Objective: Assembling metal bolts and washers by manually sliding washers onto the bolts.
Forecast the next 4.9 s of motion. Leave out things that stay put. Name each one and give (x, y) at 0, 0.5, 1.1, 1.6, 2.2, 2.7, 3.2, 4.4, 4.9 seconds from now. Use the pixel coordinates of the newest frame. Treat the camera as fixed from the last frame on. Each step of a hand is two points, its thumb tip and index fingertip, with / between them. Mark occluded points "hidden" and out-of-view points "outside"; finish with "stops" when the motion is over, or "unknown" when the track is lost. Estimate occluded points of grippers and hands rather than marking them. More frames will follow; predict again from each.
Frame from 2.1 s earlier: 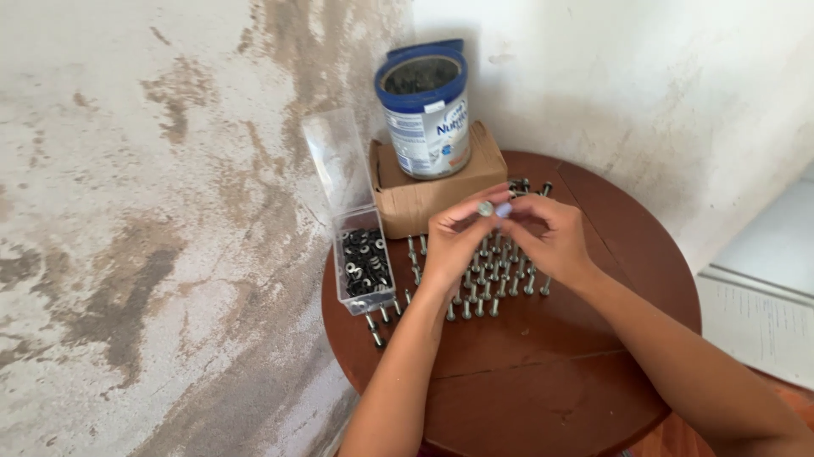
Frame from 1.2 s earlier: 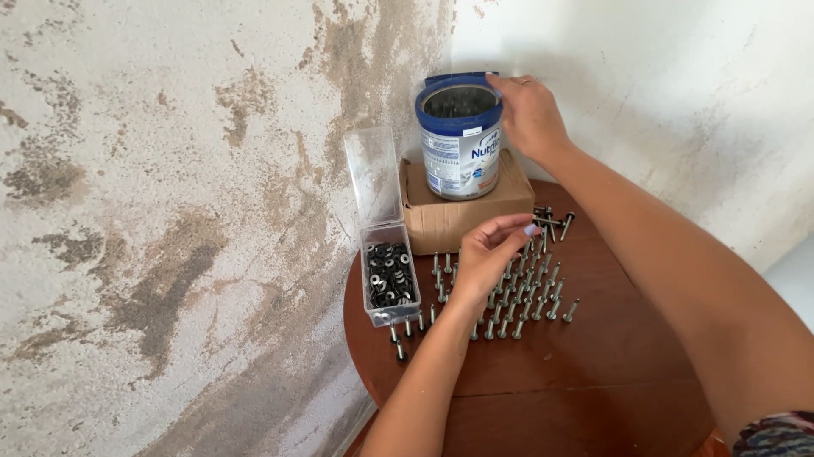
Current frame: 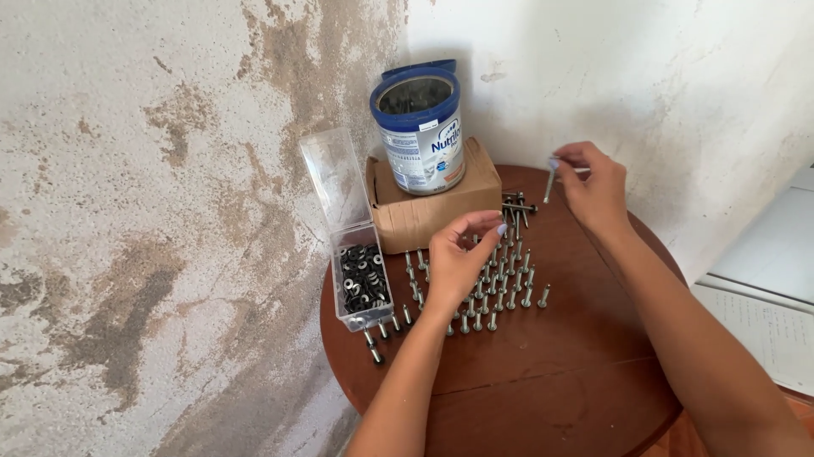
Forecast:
metal bolt with washer: (551, 182) (512, 220) (492, 216) (485, 226) (521, 242) (520, 242) (523, 249) (476, 226) (476, 228)
left hand: (504, 228)/(498, 214) (508, 233)/(504, 223) (498, 222)/(492, 212) (497, 223)/(491, 216) (519, 243)/(522, 228) (519, 245)/(521, 229) (525, 251)/(526, 238) (493, 223)/(491, 211) (495, 223)/(491, 210)
right hand: (556, 164)/(556, 152) (505, 219)/(511, 190) (487, 237)/(478, 229) (488, 241)/(482, 238) (510, 229)/(507, 225) (507, 229)/(510, 227) (502, 234)/(500, 222) (485, 245)/(483, 243) (483, 248)/(483, 243)

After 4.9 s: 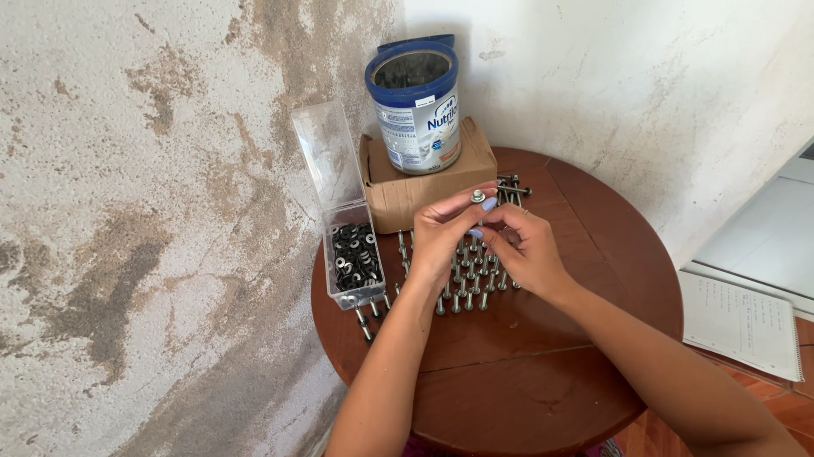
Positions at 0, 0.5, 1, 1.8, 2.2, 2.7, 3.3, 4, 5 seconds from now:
metal bolt with washer: (478, 203) (486, 176) (426, 62) hidden hidden hidden hidden hidden hidden
metal bolt with washer: (514, 189) (514, 189) (514, 189) (514, 189) (514, 187) (492, 189) (489, 197) (488, 206) (520, 225)
left hand: (493, 203)/(490, 190) (488, 192)/(471, 168) (484, 204)/(483, 186) (491, 201)/(489, 188) (493, 203)/(491, 191) (492, 209)/(485, 186) (492, 196)/(490, 191) (500, 202)/(492, 190) (524, 237)/(525, 218)
right hand: (479, 229)/(480, 224) (493, 196)/(493, 191) (435, 58)/(434, 50) (529, 188)/(522, 175) (530, 199)/(524, 181) (494, 204)/(491, 166) (490, 214)/(473, 204) (477, 236)/(478, 230) (496, 214)/(504, 212)

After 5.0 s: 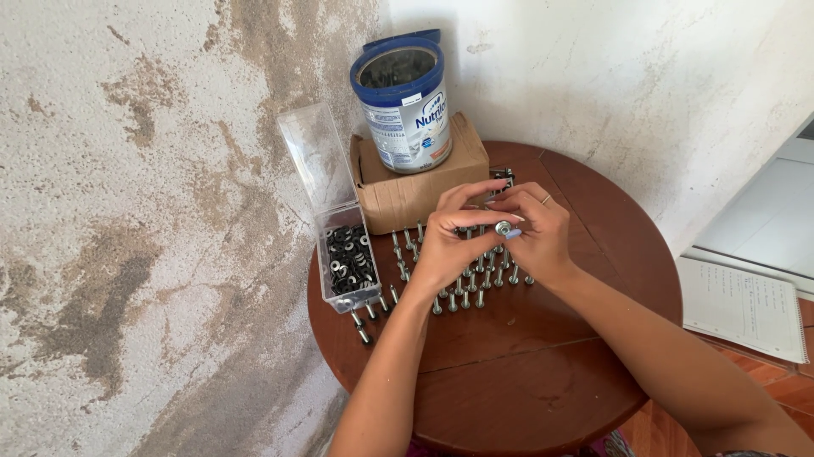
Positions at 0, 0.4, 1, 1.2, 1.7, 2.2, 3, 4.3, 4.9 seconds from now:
metal bolt with washer: (504, 228) (479, 206) (475, 201) (478, 202) (477, 200) (481, 202) (415, 85) hidden hidden
metal bolt with washer: hidden hidden hidden hidden hidden hidden hidden (501, 173) (513, 158)
left hand: (515, 236)/(515, 217) (495, 206)/(493, 189) (480, 199)/(477, 183) (479, 199)/(477, 186) (473, 196)/(474, 185) (470, 194)/(475, 190) (468, 190)/(462, 173) (474, 198)/(470, 183) (488, 209)/(478, 188)
right hand: (487, 213)/(495, 210) (471, 223)/(483, 217) (482, 211)/(489, 205) (487, 211)/(497, 206) (490, 213)/(486, 210) (487, 212)/(489, 203) (458, 87)/(450, 78) (505, 174)/(507, 165) (510, 165)/(517, 140)

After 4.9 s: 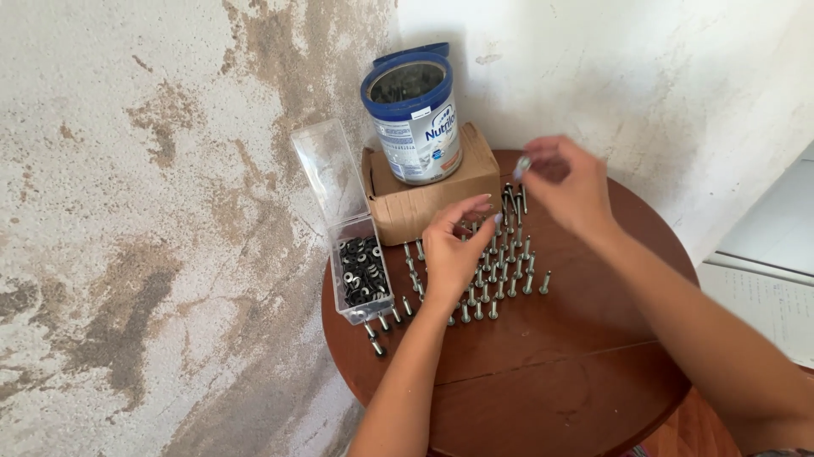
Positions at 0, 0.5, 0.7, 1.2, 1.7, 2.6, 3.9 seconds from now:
metal bolt with washer: (523, 166) (497, 207) (499, 213) (500, 220) (501, 221) (530, 242) (448, 92)
left hand: (499, 218)/(488, 197) (503, 215)/(497, 207) (506, 215)/(502, 209) (508, 222)/(502, 213) (507, 222)/(502, 212) (536, 252)/(543, 229) (487, 205)/(490, 192)
right hand: (520, 174)/(526, 149) (522, 206)/(512, 196) (511, 230)/(494, 222) (497, 248)/(489, 244) (499, 247)/(495, 241) (519, 224)/(515, 216) (465, 88)/(461, 80)

